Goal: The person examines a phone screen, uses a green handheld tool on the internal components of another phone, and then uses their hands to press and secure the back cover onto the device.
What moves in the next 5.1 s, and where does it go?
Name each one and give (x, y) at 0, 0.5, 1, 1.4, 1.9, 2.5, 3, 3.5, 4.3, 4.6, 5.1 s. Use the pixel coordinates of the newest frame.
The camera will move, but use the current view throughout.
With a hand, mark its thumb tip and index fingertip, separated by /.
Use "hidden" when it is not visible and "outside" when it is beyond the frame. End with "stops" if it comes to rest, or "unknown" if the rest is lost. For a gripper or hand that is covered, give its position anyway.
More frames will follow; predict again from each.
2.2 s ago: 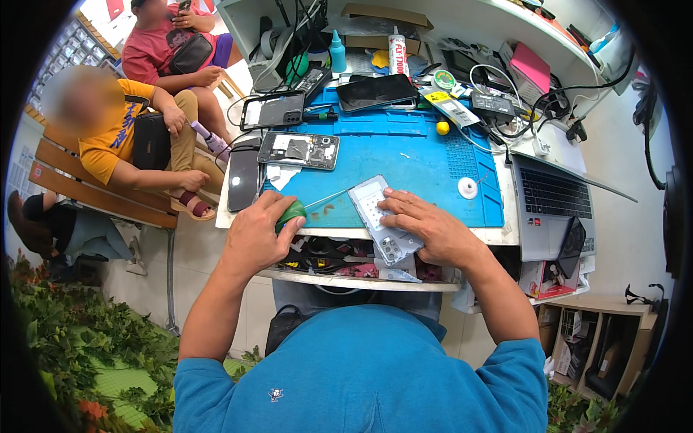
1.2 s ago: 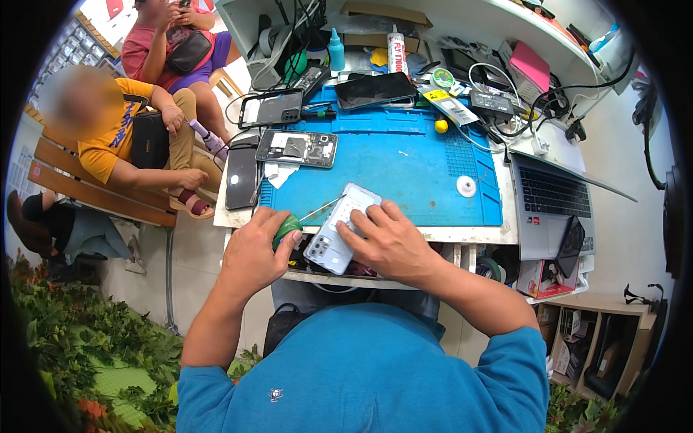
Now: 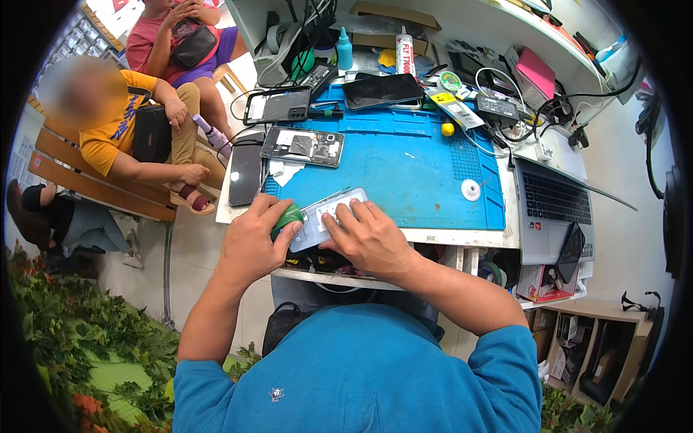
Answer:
green rotary tool with thin metal rod: (289, 218) (288, 215) (291, 212) (278, 221) (294, 210) (278, 245) (293, 300) (278, 228) (287, 213) stops
light blue phone back cover: (329, 219) (329, 220) (328, 220) (328, 220) (331, 218) (352, 208) stops
left hand: (296, 226)/(290, 205) (295, 224)/(288, 205) (298, 221)/(293, 203) (286, 227)/(281, 208) (299, 217)/(294, 198) (282, 251)/(283, 226) (296, 315)/(313, 292) (284, 239)/(284, 215) (292, 223)/(288, 203) stops
right hand: (328, 245)/(330, 215) (328, 245)/(330, 216) (327, 247)/(329, 214) (328, 246)/(330, 214) (349, 241)/(337, 214) (353, 245)/(366, 218) (378, 329)/(386, 328) (393, 282)/(399, 276) (365, 250)/(358, 216) stops

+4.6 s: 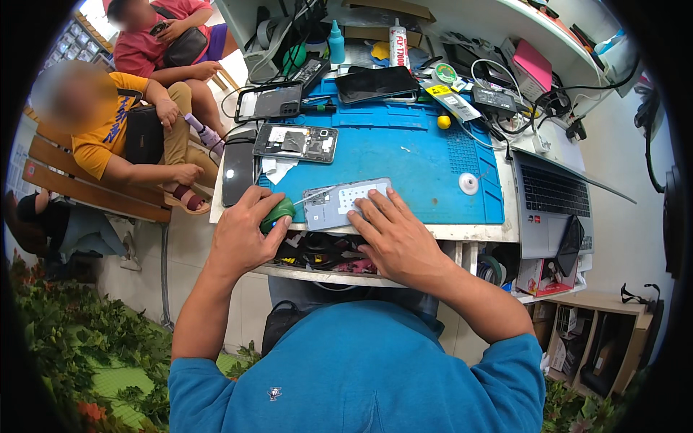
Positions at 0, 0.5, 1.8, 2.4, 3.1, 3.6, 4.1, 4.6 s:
green rotary tool with thin metal rod: (281, 211) (281, 209) (285, 207) (289, 204) (294, 202) (310, 199) (313, 195) (313, 190)
left hand: (285, 220)/(280, 198) (286, 218)/(282, 196) (291, 216)/(287, 194) (295, 215)/(290, 192) (300, 212)/(295, 191) (314, 210)/(309, 189) (314, 205)/(310, 183) (315, 201)/(313, 179)

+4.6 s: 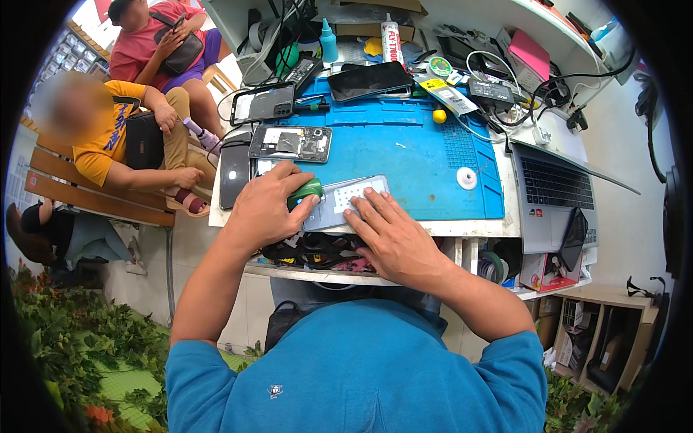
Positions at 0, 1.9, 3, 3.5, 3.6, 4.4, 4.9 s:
green rotary tool with thin metal rod: (310, 189) (304, 183) (283, 182) (280, 186) (282, 186) (300, 183) (318, 186)
left hand: (311, 200)/(309, 179) (307, 196)/(308, 172) (286, 194)/(291, 170) (285, 197)/(288, 174) (287, 197)/(289, 174) (305, 193)/(306, 171) (322, 198)/(324, 174)

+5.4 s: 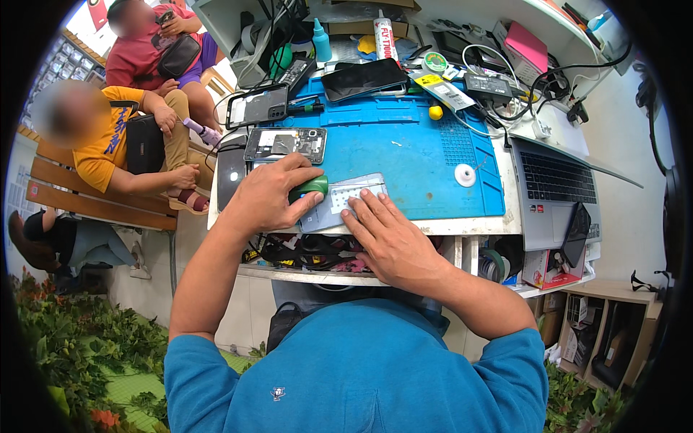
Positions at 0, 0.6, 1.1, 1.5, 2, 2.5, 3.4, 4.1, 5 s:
green rotary tool with thin metal rod: (314, 186) (287, 186) (251, 230) (254, 242) (266, 240) (264, 236) (258, 233) (258, 231) (267, 224)
light blue phone back cover: (343, 202) (343, 203) (341, 206) (345, 216) stops
left hand: (317, 198)/(319, 174) (293, 199)/(288, 175) (256, 235)/(250, 214) (258, 252)/(254, 230) (271, 248)/(264, 225) (268, 244)/(262, 222) (262, 242)/(257, 217) (262, 241)/(257, 216) (272, 233)/(266, 209)
right hand: (362, 251)/(348, 211) (364, 250)/(350, 209) (357, 233)/(346, 185) (344, 251)/(365, 200) (342, 254)/(366, 204) (344, 253)/(366, 201) stops

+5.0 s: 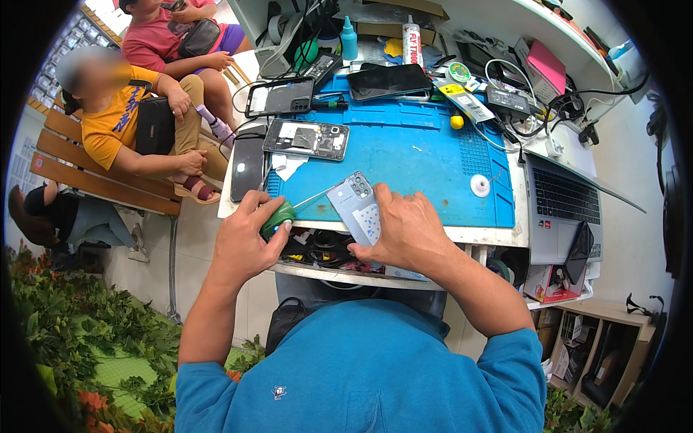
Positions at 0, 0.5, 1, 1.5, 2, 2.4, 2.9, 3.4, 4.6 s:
green rotary tool with thin metal rod: (280, 216) (296, 208) (297, 202) (282, 215) (293, 213) (293, 213) (292, 212) (296, 211) (300, 201)
left hand: (285, 226)/(281, 202) (299, 216)/(296, 193) (301, 212)/(297, 186) (286, 225)/(282, 200) (296, 222)/(290, 199) (298, 221)/(291, 199) (296, 221)/(289, 198) (299, 221)/(293, 197) (303, 210)/(297, 187)

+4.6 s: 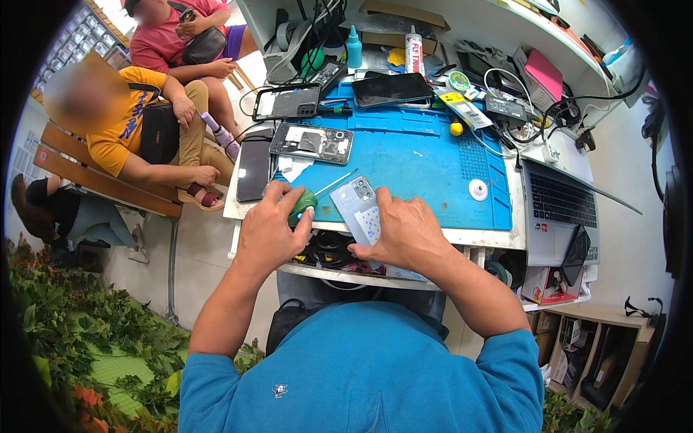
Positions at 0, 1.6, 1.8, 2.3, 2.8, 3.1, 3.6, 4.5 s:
green rotary tool with thin metal rod: (304, 204) (285, 258) (311, 270) (283, 265) (297, 268) (292, 280) (281, 226) (287, 224)
light blue phone back cover: (364, 221) (385, 203) (385, 203) (385, 203) (385, 203) (385, 203) (382, 208) (374, 217)
left hand: (307, 212)/(301, 190) (285, 275)/(297, 242) (312, 289)/(325, 255) (288, 276)/(297, 251) (304, 283)/(310, 252) (295, 294)/(304, 262) (287, 233)/(281, 210) (294, 232)/(286, 210)
right hand: (357, 251)/(385, 208) (397, 280)/(417, 274) (382, 290)/(381, 278) (428, 271)/(437, 271) (371, 279)/(382, 268) (397, 284)/(412, 284) (382, 237)/(399, 189) (371, 248)/(396, 209)

